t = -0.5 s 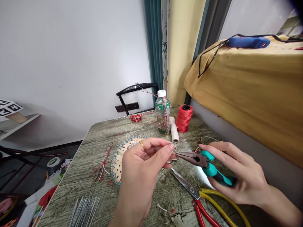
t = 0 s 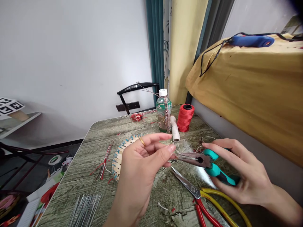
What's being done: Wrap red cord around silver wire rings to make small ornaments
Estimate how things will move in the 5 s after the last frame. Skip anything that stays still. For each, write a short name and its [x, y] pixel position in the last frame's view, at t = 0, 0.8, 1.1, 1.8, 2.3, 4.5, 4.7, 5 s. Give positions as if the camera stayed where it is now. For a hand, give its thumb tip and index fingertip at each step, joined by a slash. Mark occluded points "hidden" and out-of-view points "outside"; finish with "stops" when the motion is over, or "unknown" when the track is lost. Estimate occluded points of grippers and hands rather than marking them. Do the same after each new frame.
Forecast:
small silver wire ring: [176, 151] [176, 161] [176, 162] [177, 152] [176, 154] [168, 150] [169, 150] [171, 149]
left hand: [176, 145]/[173, 137] [173, 155]/[177, 157] [172, 157]/[178, 159] [174, 146]/[177, 166] [172, 150]/[175, 166] [165, 144]/[168, 163] [165, 144]/[167, 163] [168, 143]/[165, 163]
right hand: [213, 167]/[205, 144] [222, 161]/[213, 148] [223, 165]/[213, 151] [222, 159]/[217, 145] [223, 173]/[206, 154] unknown

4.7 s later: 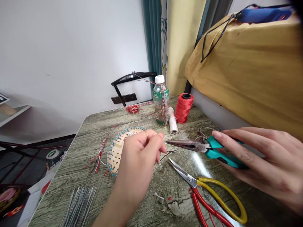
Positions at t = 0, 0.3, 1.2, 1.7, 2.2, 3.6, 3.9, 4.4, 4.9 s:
teal and black needle-nose pliers: [209, 147] [208, 147] [227, 127] [231, 143] [233, 133] [196, 152] [194, 153] [195, 153] [206, 170]
small silver wire ring: [165, 141] [168, 140] [190, 152] [213, 162] [197, 152] [160, 128] [163, 130] [163, 131] [169, 141]
left hand: [162, 135]/[164, 155] [165, 134]/[161, 155] [185, 148]/[189, 165] [205, 162]/[208, 179] [198, 152]/[196, 155] [161, 125]/[157, 128] [163, 128]/[159, 129] [164, 128]/[161, 129] [168, 138]/[169, 137]
right hand: [224, 155]/[215, 136] [218, 154]/[209, 137] [225, 148]/[210, 136] [218, 165]/[221, 162] [238, 167]/[216, 143] [199, 164]/[189, 147] [198, 164]/[190, 144] [199, 164]/[190, 145] [212, 193]/[202, 193]

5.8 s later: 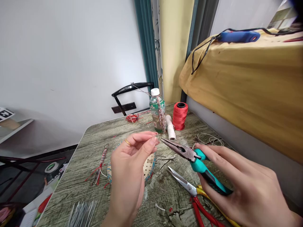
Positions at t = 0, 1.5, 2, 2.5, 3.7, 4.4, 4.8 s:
teal and black needle-nose pliers: [197, 159] [198, 158] [199, 157] [199, 151] [205, 167] [210, 185] [207, 168]
small silver wire ring: [158, 138] [163, 140] [160, 140] [158, 141] [162, 147] [172, 168] [160, 139]
left hand: [156, 138]/[154, 137] [160, 140]/[161, 136] [159, 137]/[161, 137] [157, 137]/[159, 139] [159, 141]/[166, 143] [174, 155]/[176, 164] [157, 138]/[162, 133]
right hand: [204, 172]/[196, 151] [211, 168]/[201, 146] [208, 169]/[198, 149] [205, 165]/[196, 142] [212, 184]/[194, 163] [252, 221]/[202, 198] unknown

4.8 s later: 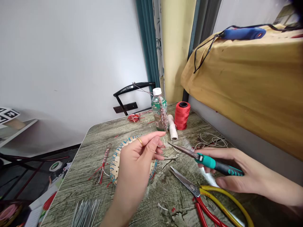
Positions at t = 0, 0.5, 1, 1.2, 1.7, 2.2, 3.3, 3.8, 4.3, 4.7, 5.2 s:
teal and black needle-nose pliers: [211, 169] [209, 153] [213, 150] [215, 153] [221, 157] [217, 147] [203, 150] [199, 157] [199, 159] stops
small silver wire ring: [162, 139] [170, 146] [185, 157] [186, 154] [193, 161] [189, 158] [170, 143] [166, 140] [165, 143] [163, 140] [166, 141]
left hand: [160, 138]/[165, 133] [169, 145]/[164, 141] [183, 157]/[187, 153] [184, 157]/[190, 151] [188, 161]/[200, 159] [188, 158]/[186, 153] [169, 142]/[170, 143] [165, 140]/[166, 142] [165, 138]/[166, 143] [163, 141]/[167, 144] [163, 142]/[168, 148]

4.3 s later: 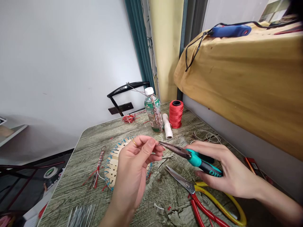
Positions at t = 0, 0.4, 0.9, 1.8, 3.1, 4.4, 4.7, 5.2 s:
teal and black needle-nose pliers: [192, 156] [189, 159] [190, 158] [193, 161] [196, 162] [195, 165] [198, 152] [199, 153]
small silver wire ring: [158, 143] [155, 140] [158, 141] [159, 146] [160, 147] [164, 148] [163, 144] [161, 145]
left hand: [156, 138]/[157, 143] [154, 141]/[158, 144] [155, 142]/[159, 148] [158, 139]/[160, 154] [155, 149]/[163, 151] [164, 154]/[174, 170] [159, 149]/[168, 151] [154, 149]/[163, 144]
right hand: [198, 167]/[185, 157] [197, 174]/[182, 165] [197, 176]/[185, 162] [199, 171]/[183, 151] [202, 168]/[190, 165] [198, 170]/[181, 160] [199, 163]/[186, 144] [202, 158]/[195, 137]

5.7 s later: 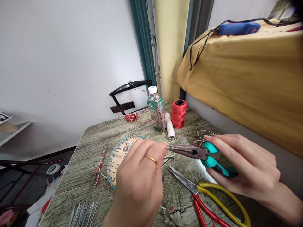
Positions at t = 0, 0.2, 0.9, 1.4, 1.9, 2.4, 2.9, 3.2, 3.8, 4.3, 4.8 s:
teal and black needle-nose pliers: [208, 154] [210, 154] [210, 157] [212, 162] [214, 167] [205, 160] [204, 146] [194, 153] [204, 160] [206, 160] [206, 163]
small silver wire ring: [168, 147] [169, 148] [169, 153] [168, 157] [168, 148] [160, 146] [166, 150] [165, 147] [168, 150] stops
left hand: [160, 151]/[171, 151] [160, 152]/[171, 154] [158, 154]/[171, 159] [157, 153]/[174, 158] [160, 152]/[175, 140] [153, 150]/[159, 143] [166, 146]/[166, 150] [163, 144]/[163, 149] [166, 143]/[163, 147] [167, 143]/[167, 145] [168, 147]/[168, 149]
right hand: [208, 161]/[208, 139] [208, 161]/[208, 138] [209, 164]/[208, 141] [221, 168]/[203, 151] [238, 186]/[202, 180] [210, 170]/[201, 144] [209, 160]/[197, 141] [206, 163]/[192, 152] [213, 170]/[194, 150] [215, 170]/[195, 149] [216, 168]/[197, 151]

